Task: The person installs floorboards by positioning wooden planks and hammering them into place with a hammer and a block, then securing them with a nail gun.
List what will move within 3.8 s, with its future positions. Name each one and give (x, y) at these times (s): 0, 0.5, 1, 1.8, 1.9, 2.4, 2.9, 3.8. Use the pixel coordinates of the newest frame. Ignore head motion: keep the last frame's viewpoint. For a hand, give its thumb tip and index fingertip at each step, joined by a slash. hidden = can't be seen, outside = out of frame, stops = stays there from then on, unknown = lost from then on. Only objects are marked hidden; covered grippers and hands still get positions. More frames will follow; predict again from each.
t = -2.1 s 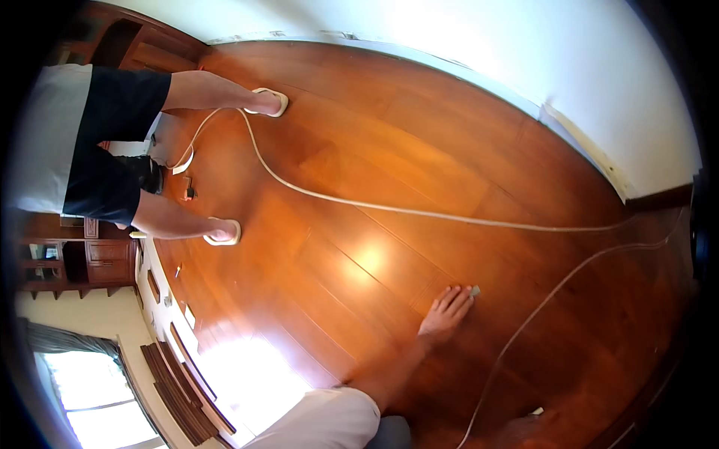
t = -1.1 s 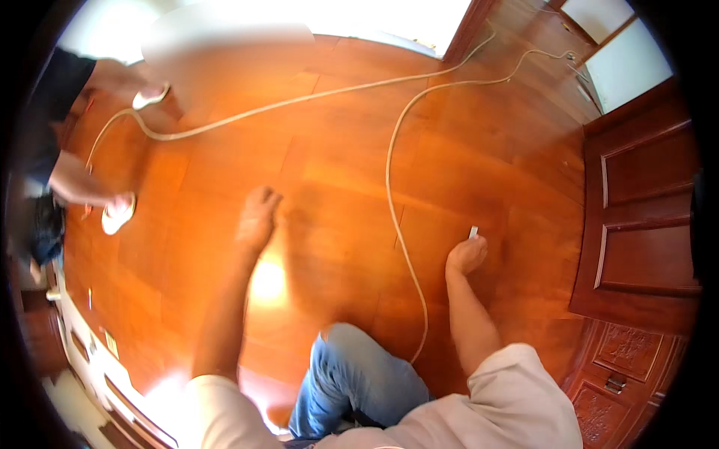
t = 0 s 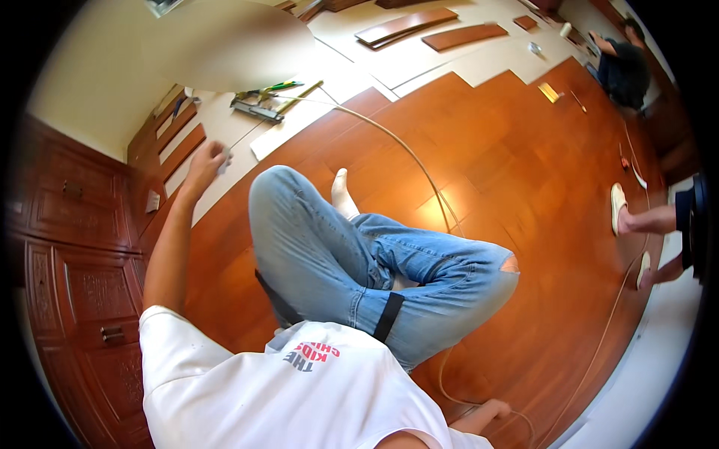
small strip of nails: (225, 161) (389, 208) (334, 212) hidden hidden hidden hidden hidden
left hand: (224, 154)/(226, 151) (389, 203)/(396, 195) (340, 217)/(351, 213) (215, 287)/(215, 286) (221, 299)/(219, 298) (226, 298)/(222, 297) (220, 304)/(217, 302) (202, 319)/(203, 324)
right hand: (511, 408)/(507, 404) (486, 238)/(481, 241) (336, 228)/(341, 218) (382, 242)/(386, 233) (374, 224)/(375, 216) (237, 144)/(237, 139) (251, 97)/(255, 92) (252, 181)/(255, 181)

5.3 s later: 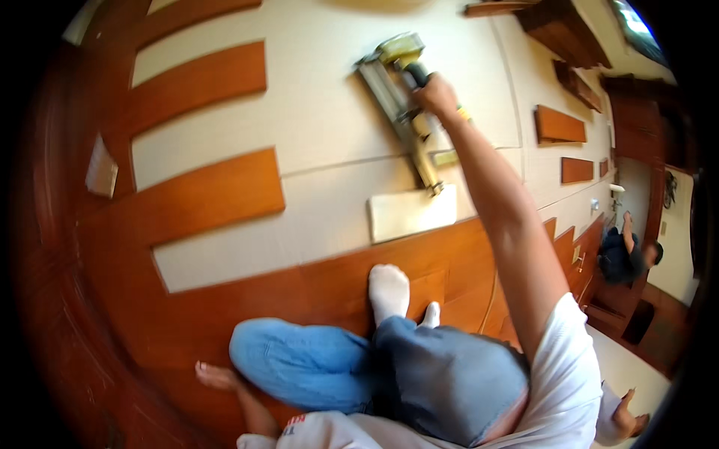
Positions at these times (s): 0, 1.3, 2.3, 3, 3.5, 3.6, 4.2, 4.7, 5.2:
olive-green pneumatic nail gun: (402, 81) (470, 245) (465, 241) (476, 238) (479, 232) (478, 233) (481, 234) (490, 236) (490, 233)
left hand: (202, 362)/(196, 359) (365, 246)/(363, 229) (362, 209)/(339, 196) (363, 219)/(351, 186) (374, 220)/(366, 194) (369, 221)/(363, 195) (378, 241)/(367, 224) (371, 213)/(370, 217) (379, 213)/(371, 217)
right hand: (415, 91)/(426, 84) (441, 246)/(433, 245) (432, 253)/(427, 255) (446, 241)/(442, 237) (445, 241)/(439, 237) (444, 243)/(438, 239) (446, 241)/(442, 239) (459, 238)/(452, 232) (459, 235)/(451, 229)

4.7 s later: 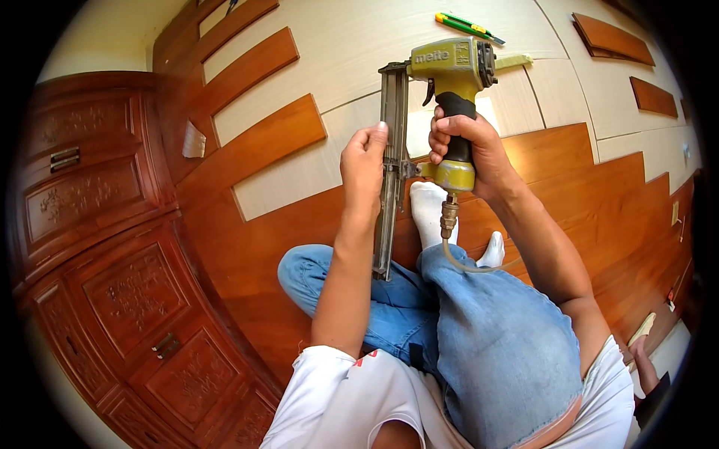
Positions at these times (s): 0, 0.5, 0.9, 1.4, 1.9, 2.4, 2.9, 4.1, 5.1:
olive-green pneumatic nail gun: (444, 97) (443, 95) (457, 89) (438, 105) (495, 80) (497, 95) (424, 83) (459, 102) (497, 93)
left hand: (380, 126)/(390, 134) (387, 124)/(390, 134) (341, 196)/(365, 186) (317, 166)/(336, 145) (230, 239)/(225, 241) (244, 276)/(235, 276) stops
right hand: (445, 122)/(441, 120) (447, 120)/(443, 119) (468, 106)/(462, 105) (457, 126)/(454, 126) (537, 90)/(543, 98) (530, 121)/(534, 123) (459, 99)/(460, 111) (493, 116)/(496, 128) (534, 109)/(535, 121)

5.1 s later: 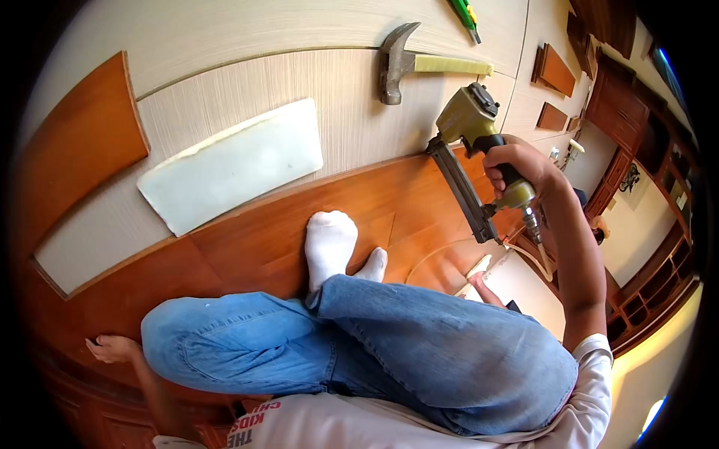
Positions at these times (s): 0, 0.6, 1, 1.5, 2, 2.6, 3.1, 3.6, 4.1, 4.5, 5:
olive-green pneumatic nail gun: (473, 139) (487, 173) (442, 195) (448, 188) (449, 192) stops
white rectangular tapping block: (234, 165) (234, 165) (234, 165) (234, 165) (217, 169) outside outside stops
long reddish wooden floor plank: (76, 146) (76, 146) (76, 146) (76, 146) (76, 146) (76, 146) (76, 146) (42, 168) hidden hidden hidden
left hand: (96, 336)/(85, 337) (91, 330)/(81, 329) (91, 314)/(82, 317) (95, 309)/(82, 311) (99, 311)/(86, 313) (100, 314)/(86, 316) unknown
right hand: (489, 160)/(476, 161) (468, 198)/(504, 183) (423, 213)/(455, 208) (449, 188)/(476, 187) (287, 153)/(258, 102) (393, 46)/outside (282, 29)/outside (146, 140)/(84, 88) unknown

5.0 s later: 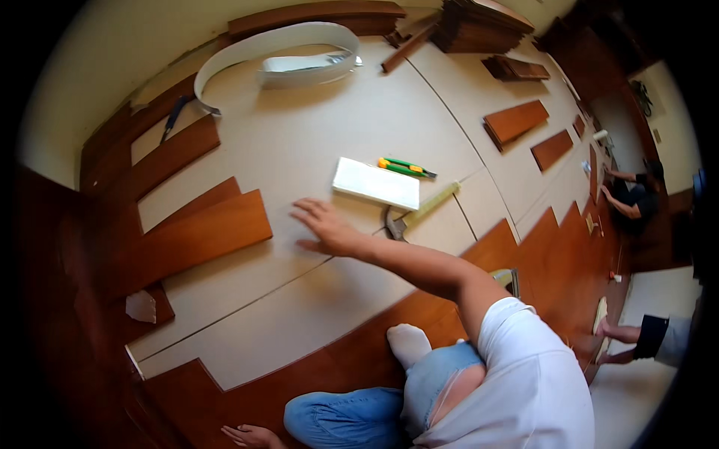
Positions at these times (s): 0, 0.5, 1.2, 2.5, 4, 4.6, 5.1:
foil-backed white foam underlay strips: (294, 56) (294, 56) (294, 56) (296, 66) (148, 185) (153, 179) (152, 174)
left hand: (235, 425)/(223, 425) (234, 424)/(222, 423) (197, 313)/(181, 291) (313, 68)/(316, 58) (136, 189)/(130, 187) (159, 184)/(148, 180) (165, 178)/(153, 175)
right hand: (301, 242)/(293, 213) (388, 224)/(386, 197) (347, 129)/(349, 118) (353, 155)/(351, 136) (369, 156)/(363, 136) (363, 129)/(359, 115) (138, 123)/(136, 111)

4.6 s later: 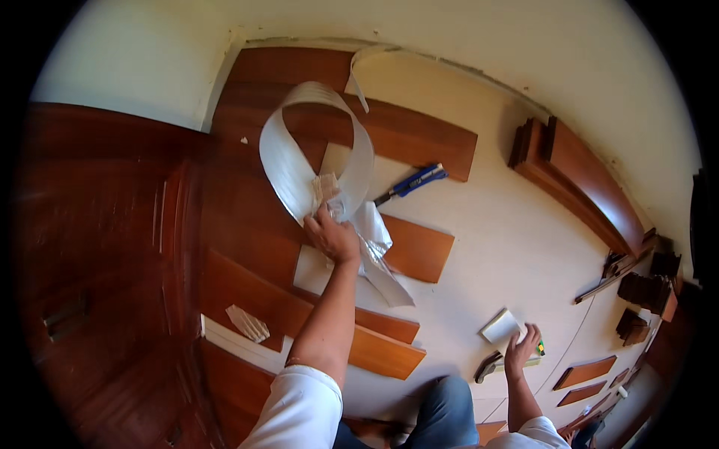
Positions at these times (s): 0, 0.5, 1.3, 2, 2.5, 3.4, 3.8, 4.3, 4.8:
foil-backed white foam underlay strips: (329, 191) (330, 181) (313, 207) (439, 409) outside outside outside outside outside
left hand: (336, 222)/(326, 205) (347, 220)/(335, 204) (293, 207)/(283, 193) (414, 402)/(415, 395) (396, 437)/(394, 425) outside outside/(393, 448) outside/(386, 445) outside
right hand: (518, 336)/(527, 324) (352, 112)/(358, 86) (431, 392)/(437, 373) (411, 442)/(416, 435) outside outside outside outside outside

